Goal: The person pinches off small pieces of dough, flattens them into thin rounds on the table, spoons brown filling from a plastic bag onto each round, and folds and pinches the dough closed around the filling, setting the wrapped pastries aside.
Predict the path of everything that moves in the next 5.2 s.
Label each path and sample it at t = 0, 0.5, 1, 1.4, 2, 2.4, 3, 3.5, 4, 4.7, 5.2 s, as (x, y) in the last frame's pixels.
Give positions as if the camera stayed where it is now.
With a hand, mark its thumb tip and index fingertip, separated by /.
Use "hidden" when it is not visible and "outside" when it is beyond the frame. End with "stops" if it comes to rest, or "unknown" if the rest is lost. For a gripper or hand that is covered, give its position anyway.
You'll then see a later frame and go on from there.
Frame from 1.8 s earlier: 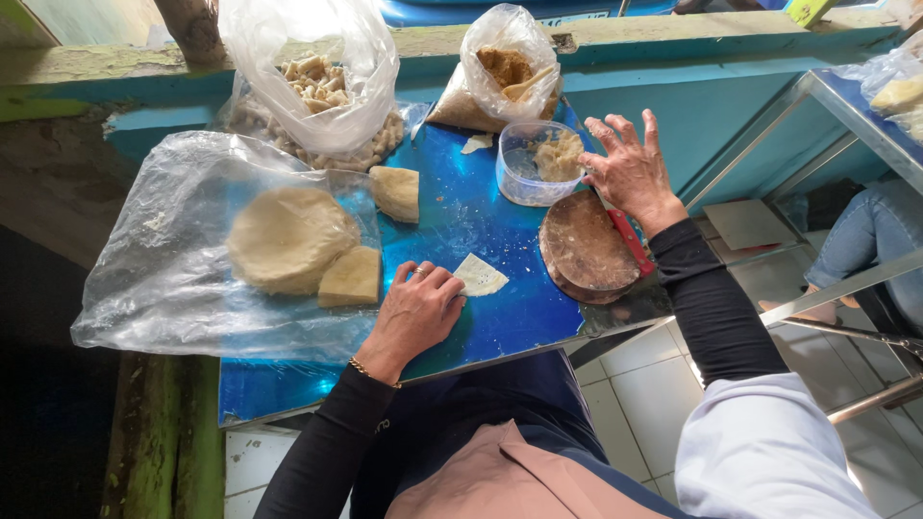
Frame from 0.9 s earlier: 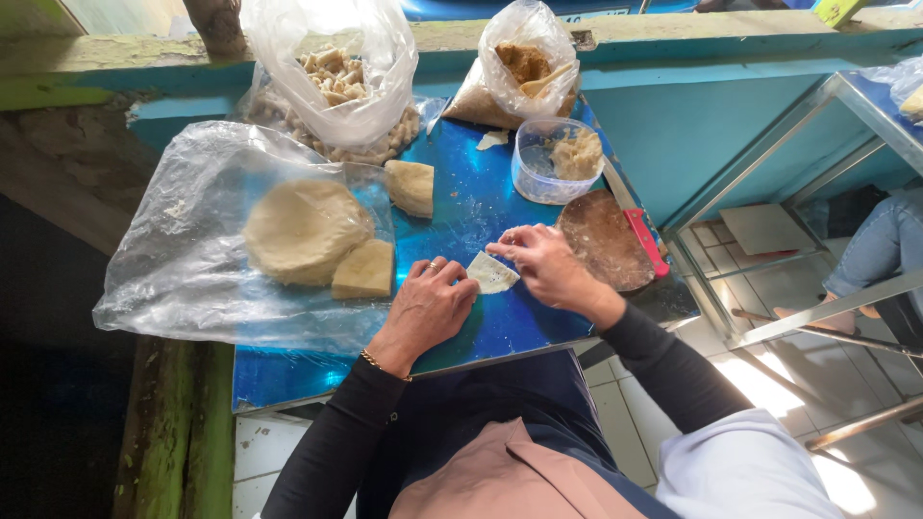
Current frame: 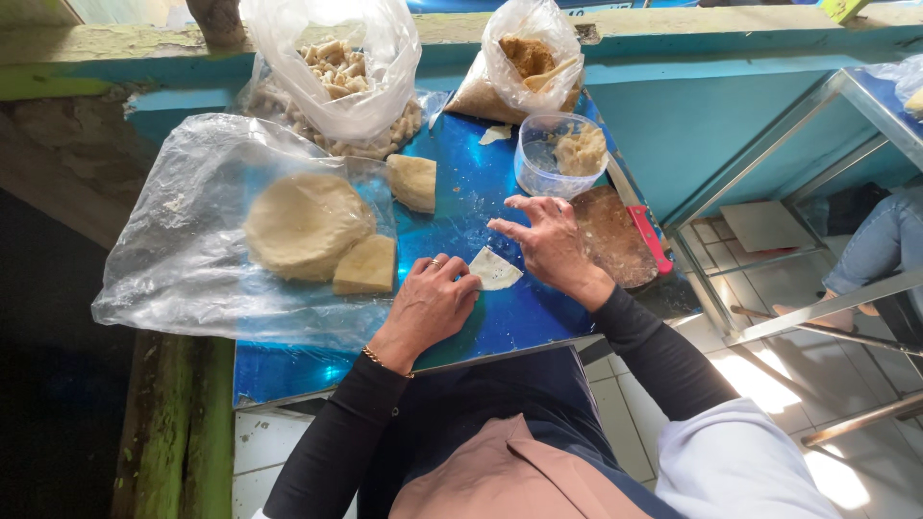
small plastic spoon: (539, 79) (539, 79) (539, 79) (539, 79) (540, 85) (541, 78) (549, 69) (548, 68) (513, 235) (498, 266) (520, 213)
left hand: (473, 295)/(471, 292) (474, 295)/(472, 290) (475, 297)/(471, 291) (476, 302)/(471, 293) (480, 305)/(473, 291) (479, 303)/(473, 293) (482, 302)/(475, 295) (479, 300)/(472, 294) (462, 277)/(466, 266) stops
right hand: (518, 242)/(489, 234) (549, 194)/(524, 185) (529, 250)/(506, 238) (569, 147)/(553, 138) (559, 66)/(556, 80) (558, 66)/(554, 76) (573, 64)/(571, 65) (570, 69)/(567, 70) (538, 226)/(533, 224) (532, 266)/(512, 252) (556, 215)/(540, 199)

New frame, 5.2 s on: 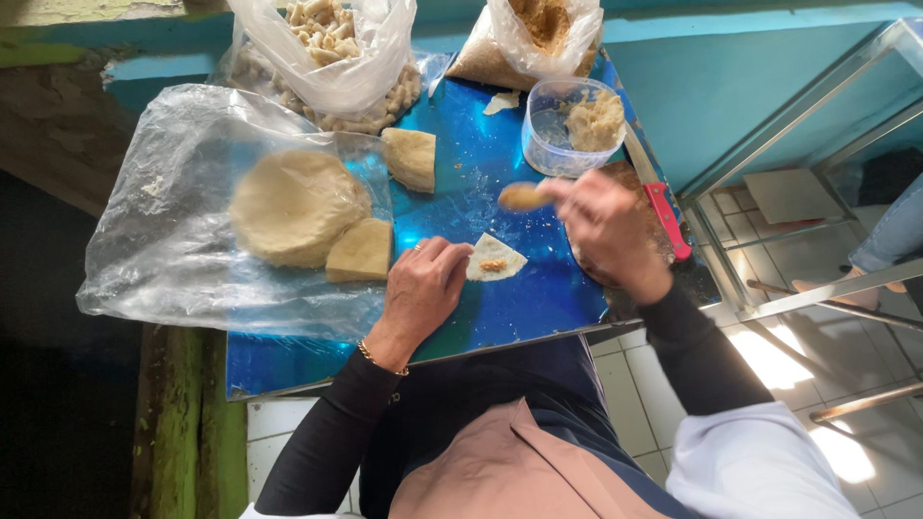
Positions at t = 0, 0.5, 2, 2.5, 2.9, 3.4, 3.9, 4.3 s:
small plastic spoon: (525, 196) (544, 45) (552, 44) stops
left hand: (466, 262)/(469, 253) (462, 270)/(450, 264) (486, 280)/(483, 268) (483, 271)/(477, 268) (484, 266)/(479, 261) (479, 254)/(475, 249) (476, 246)/(473, 244) (480, 251)/(478, 250)
right hand: (565, 197)/(548, 179) (552, 17)/(536, 11) (510, 275)/(503, 253) (497, 278)/(493, 260) (491, 260)/(494, 251) (492, 265)/(493, 258) (487, 253)/(489, 244) (493, 263)/(496, 248)

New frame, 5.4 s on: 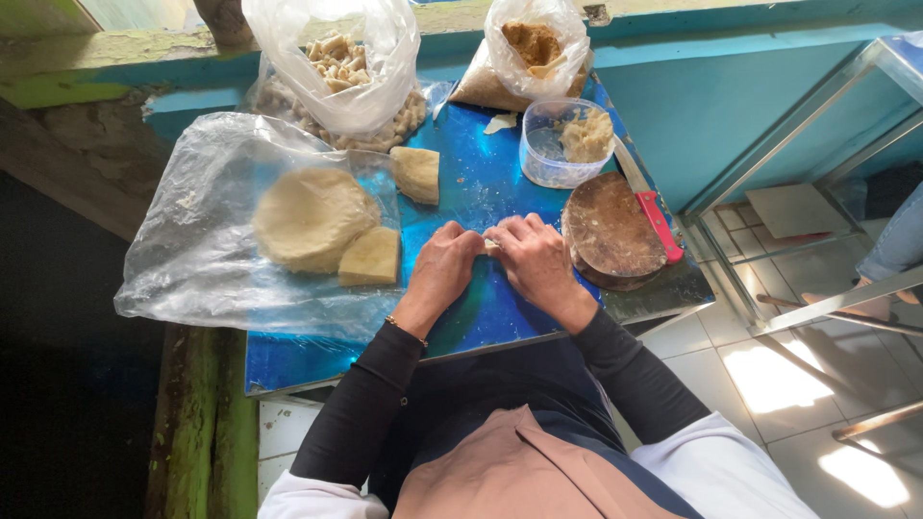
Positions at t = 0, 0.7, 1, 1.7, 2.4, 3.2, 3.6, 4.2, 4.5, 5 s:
thin triangular dough wrapper: (490, 245) (501, 178) hidden hidden hidden hidden hidden hidden hidden hidden
thin triangular dough wrapper: hidden hidden hidden hidden (410, 157) (413, 156) (449, 135) (479, 261) (494, 262) (494, 262)
left hand: (478, 246)/(479, 245) (461, 218)/(465, 231) (481, 234)/(471, 244) (471, 240)/(461, 249) (448, 216)/(446, 215) (408, 201)/(418, 162) (408, 201)/(415, 181) (452, 236)/(464, 230) (464, 288)/(477, 278) (465, 286)/(476, 277)
right hand: (499, 254)/(492, 240) (511, 193)/(506, 182) outside (420, 164)/(425, 161) (423, 157)/(422, 153) (420, 158)/(422, 158) (457, 117)/(457, 120) (507, 283)/(492, 272) (550, 247)/(530, 232) (609, 166)/(608, 154)

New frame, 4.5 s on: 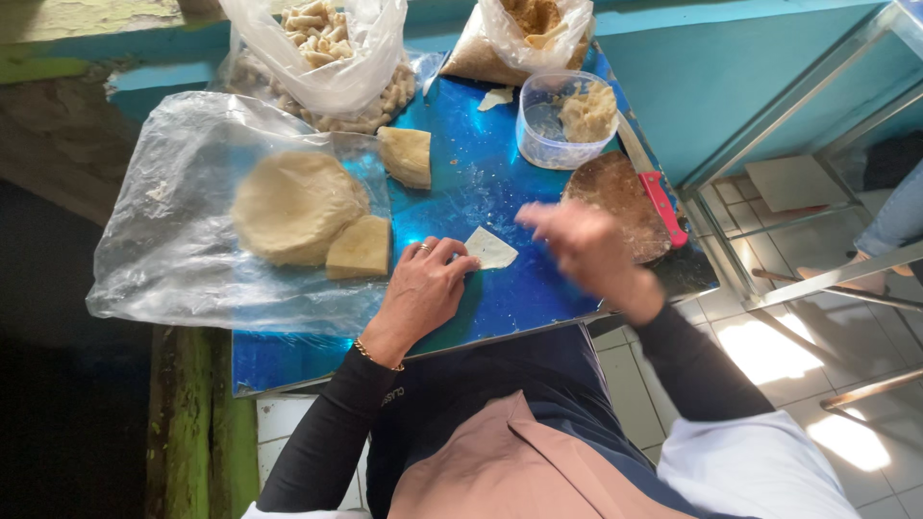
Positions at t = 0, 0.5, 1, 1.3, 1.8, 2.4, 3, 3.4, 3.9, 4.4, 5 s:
small plastic spoon: (542, 39) (542, 39) (542, 39) (542, 39) (542, 39) (542, 39) (542, 39) (536, 40) (545, 28) (548, 60) (500, 242)
left hand: (459, 278)/(473, 268) (460, 276)/(472, 267) (461, 274)/(472, 267) (461, 275)/(472, 267) (461, 276)/(473, 265) (463, 276)/(473, 266) (461, 282)/(472, 269) (460, 289)/(473, 269) (462, 293)/(474, 271) (460, 289)/(471, 271) (459, 269)/(482, 240)
right hand: (549, 234)/(528, 219) (610, 144)/(609, 131) (610, 146)/(612, 126) (612, 148)/(617, 124) (509, 245)/(473, 233) (514, 242)/(481, 230) (559, 134)/(539, 131) (549, 19)/(548, 18) (578, 4)/(576, 8) (587, 43)/(581, 50) (526, 222)/(524, 221)

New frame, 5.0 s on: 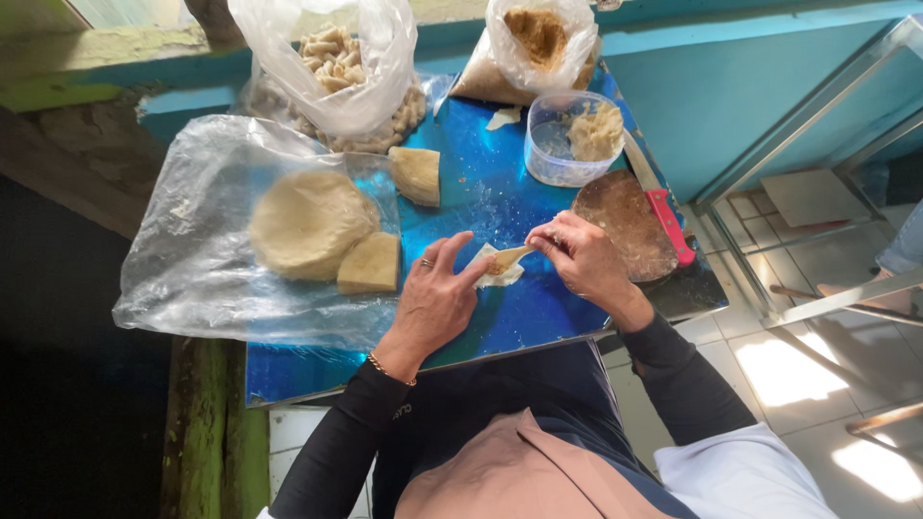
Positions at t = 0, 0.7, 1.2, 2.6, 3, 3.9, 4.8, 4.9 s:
small plastic spoon: (506, 259) (502, 257) (505, 259) (557, 43) (547, 64) stops
left hand: (467, 285)/(489, 257) (479, 288)/(504, 262) (471, 287)/(487, 259) (467, 283)/(476, 271) (465, 279)/(455, 278) (474, 276)/(467, 269) (482, 272)/(480, 269) (481, 262)/(477, 260)
right hand: (533, 240)/(530, 238) (528, 247)/(525, 239) (530, 251)/(527, 240) (582, 28)/(569, 28) (538, 158)/(534, 160) (507, 272)/(512, 250) (490, 267)/(494, 256) (490, 264)/(494, 253)

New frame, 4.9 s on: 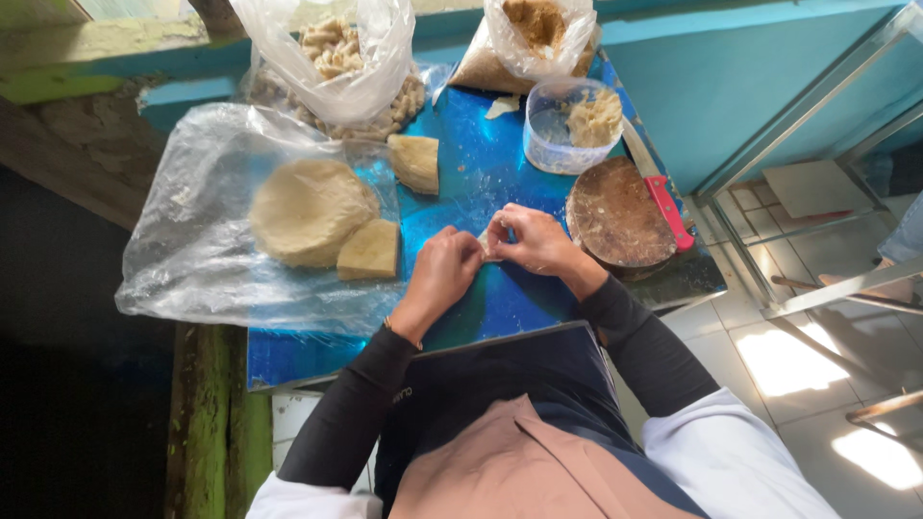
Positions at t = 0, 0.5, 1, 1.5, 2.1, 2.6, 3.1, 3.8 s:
thin triangular dough wrapper: (486, 247) (489, 241) (484, 241) (487, 239) (485, 237) (486, 221) hidden hidden
left hand: (480, 250)/(476, 248) (483, 253)/(477, 252) (480, 242)/(477, 240) (479, 241)/(479, 245) (480, 240)/(477, 233) (479, 224)/(476, 224) (477, 215)/(470, 228) (474, 215)/(464, 226)
right hand: (489, 251)/(493, 241) (489, 250)/(492, 244) (489, 249)/(494, 242) (491, 249)/(495, 242) (494, 238)/(492, 231) (494, 238)/(486, 214) unknown

